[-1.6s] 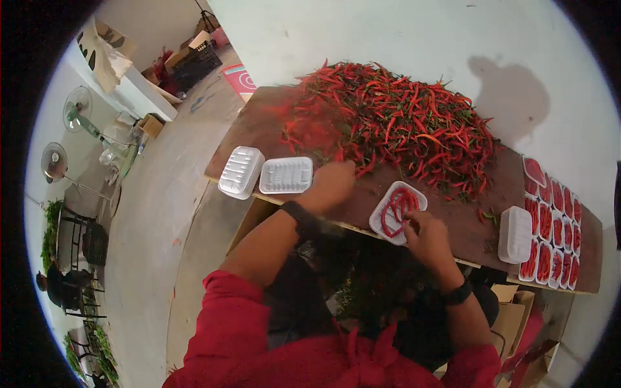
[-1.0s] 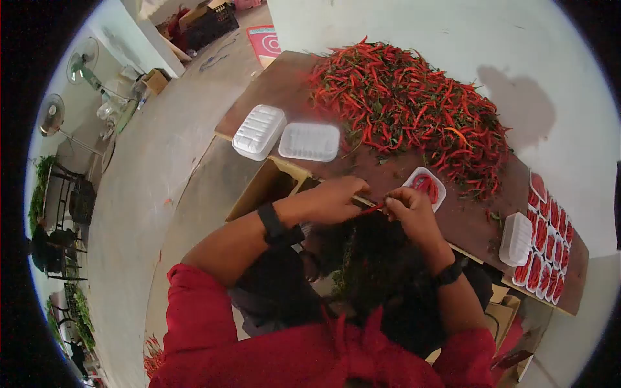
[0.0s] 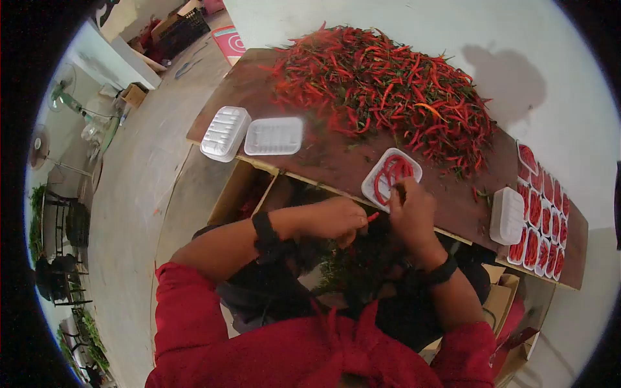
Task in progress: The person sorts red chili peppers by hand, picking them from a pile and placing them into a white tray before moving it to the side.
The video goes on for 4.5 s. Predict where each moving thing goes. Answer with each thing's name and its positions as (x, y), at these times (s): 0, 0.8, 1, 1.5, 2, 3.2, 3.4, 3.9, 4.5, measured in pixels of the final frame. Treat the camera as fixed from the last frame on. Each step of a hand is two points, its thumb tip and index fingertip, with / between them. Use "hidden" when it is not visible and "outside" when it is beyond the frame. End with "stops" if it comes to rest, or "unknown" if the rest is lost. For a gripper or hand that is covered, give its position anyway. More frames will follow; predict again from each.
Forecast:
red chili pepper: (372, 217) (391, 198) (391, 193) (402, 185) (405, 175) (396, 182) (396, 184) (398, 184) (398, 190)
left hand: (364, 224)/(357, 231) (375, 201)/(367, 215) (379, 185)/(373, 192) (404, 178)/(411, 172) (399, 191)/(408, 178) (388, 187)/(394, 182) (387, 190)/(395, 181) (393, 196)/(390, 188) (390, 197)/(391, 187)
right hand: (388, 195)/(394, 191) (405, 197)/(402, 193) (406, 201)/(403, 195) (403, 195)/(405, 184) (406, 181)/(415, 171) (404, 186)/(405, 179) (404, 185)/(405, 178) (403, 185)/(405, 179) (411, 192)/(409, 184)

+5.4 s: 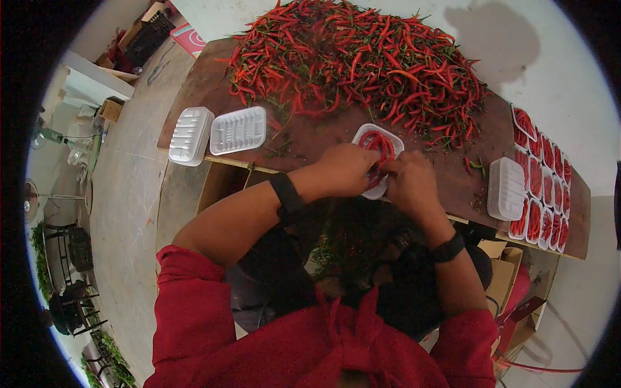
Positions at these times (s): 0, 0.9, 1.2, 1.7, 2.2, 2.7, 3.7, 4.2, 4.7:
red chili pepper: hidden hidden hidden hidden (303, 124) (307, 120) (349, 180) (339, 192) (339, 184)
left hand: (370, 178)/(372, 168) (369, 162)/(370, 153) (321, 112)/(317, 104) (319, 130)/(316, 123) (306, 177)/(311, 167) (298, 142)/(299, 132) (344, 184)/(343, 171) (331, 193)/(334, 179) (333, 191)/(335, 179)
right hand: (396, 175)/(388, 169) (397, 171)/(390, 162) (396, 171)/(392, 161) (396, 169)/(393, 160) (386, 170)/(383, 162) (370, 168)/(369, 159) (362, 180)/(365, 165) (352, 192)/(354, 182) (352, 190)/(353, 179)

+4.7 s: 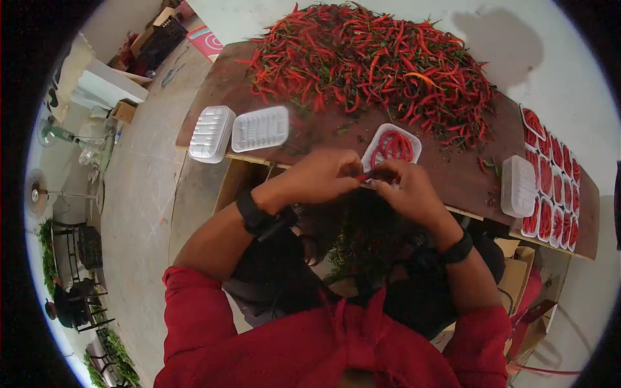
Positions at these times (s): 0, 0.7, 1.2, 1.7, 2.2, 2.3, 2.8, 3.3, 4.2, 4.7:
red chili pepper: (365, 177) (499, 196) hidden hidden hidden hidden hidden hidden hidden hidden
red chili pepper: hidden hidden hidden (372, 163) (368, 183) (369, 186) (374, 190) (377, 205) (376, 201) (383, 184)
left hand: (358, 185)/(359, 175) (359, 118)/(365, 103) (361, 119)/(359, 113) (359, 166)/(365, 160) (358, 184)/(363, 179) (360, 185)/(364, 180) (368, 193)/(371, 186) (371, 207)/(376, 201) (372, 204)/(375, 191) (372, 185)/(378, 177)
right hand: (375, 184)/(375, 174) (508, 199)/(513, 197) (523, 262)/(526, 258) (399, 179)/(403, 162) (381, 184)/(388, 168) (381, 185)/(385, 174) (383, 194)/(387, 186) (389, 207)/(387, 205) (385, 206)/(384, 207) (391, 195)/(391, 190)

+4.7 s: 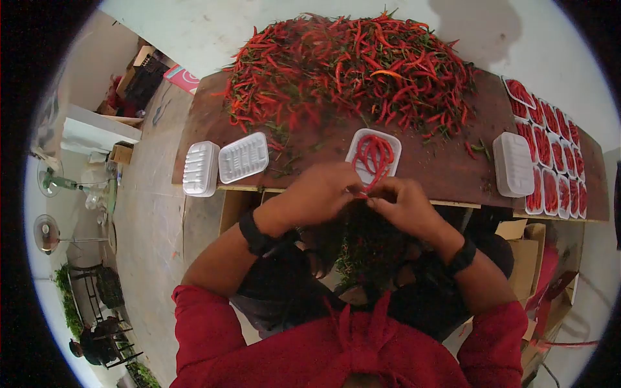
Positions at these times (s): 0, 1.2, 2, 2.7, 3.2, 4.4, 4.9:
left hand: (351, 196)/(356, 188) (355, 178)/(363, 173) (349, 175)/(355, 172) (310, 129)/(315, 117) (300, 138)/(299, 131) (339, 202)/(341, 193) (341, 213)/(341, 204)
right hand: (372, 202)/(373, 197) (388, 187)/(387, 179) (387, 187)/(386, 179) (390, 185)/(389, 180) (380, 192)/(381, 186) (367, 196)/(363, 183) (368, 212)/(364, 203)

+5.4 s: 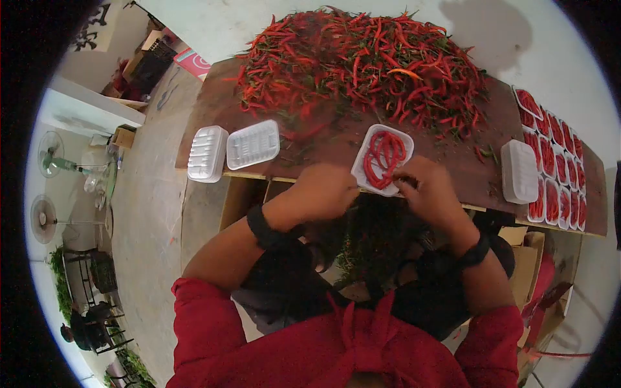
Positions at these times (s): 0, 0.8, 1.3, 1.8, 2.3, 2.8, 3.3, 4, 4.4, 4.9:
red chili pepper: (359, 189) (385, 169) (392, 167) (394, 166) hidden hidden hidden hidden hidden hidden
red chili pepper: (310, 134) (310, 134) (310, 134) (310, 134) (318, 127) (343, 142) (373, 160) (378, 158) (380, 151) (386, 158)
left hand: (348, 196)/(343, 191) (379, 173)/(375, 169) (382, 172)/(374, 168) (384, 173)/(373, 171) (317, 126)/(309, 121) (315, 136)/(309, 128) (365, 167)/(367, 164) (378, 160)/(379, 152) (382, 154)/(382, 144) (372, 166)/(383, 159)
right hand: (396, 187)/(395, 177) (396, 170)/(391, 157) (412, 170)/(409, 155) (414, 172)/(411, 159) (410, 171)/(409, 158) (400, 174)/(400, 166) (394, 171)/(394, 154) (391, 168)/(388, 162) (386, 166)/(382, 162) (413, 159)/(411, 154)

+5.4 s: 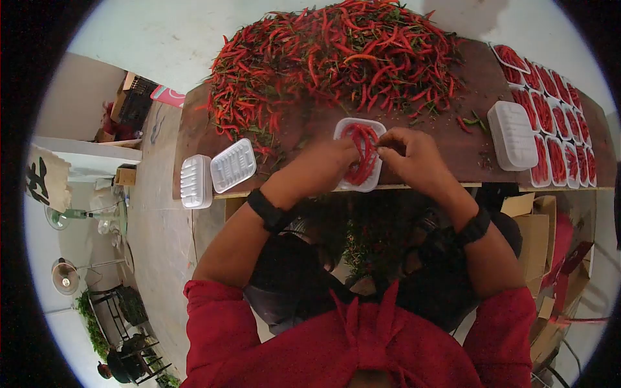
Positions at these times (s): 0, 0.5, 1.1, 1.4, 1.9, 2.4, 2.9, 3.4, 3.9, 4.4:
red chili pepper: hidden hidden hidden hidden hidden hidden hidden (326, 176) (343, 164) (348, 174)
left hand: (354, 163)/(360, 160) (339, 156)/(348, 150) (342, 162)/(348, 159) (314, 137)/(315, 134) (287, 123)/(278, 115) (293, 138)/(289, 131) (297, 144)/(298, 138) (317, 168)/(328, 169) (325, 168)/(329, 158) (345, 172)/(345, 167)
right hand: (382, 150)/(382, 142) (382, 150)/(381, 142) (380, 151)/(378, 142) (385, 150)/(384, 144) (395, 164)/(397, 156) (395, 179)/(397, 169) (380, 176)/(380, 168) (339, 181)/(340, 173) (357, 166)/(359, 160) (366, 175)/(359, 166)

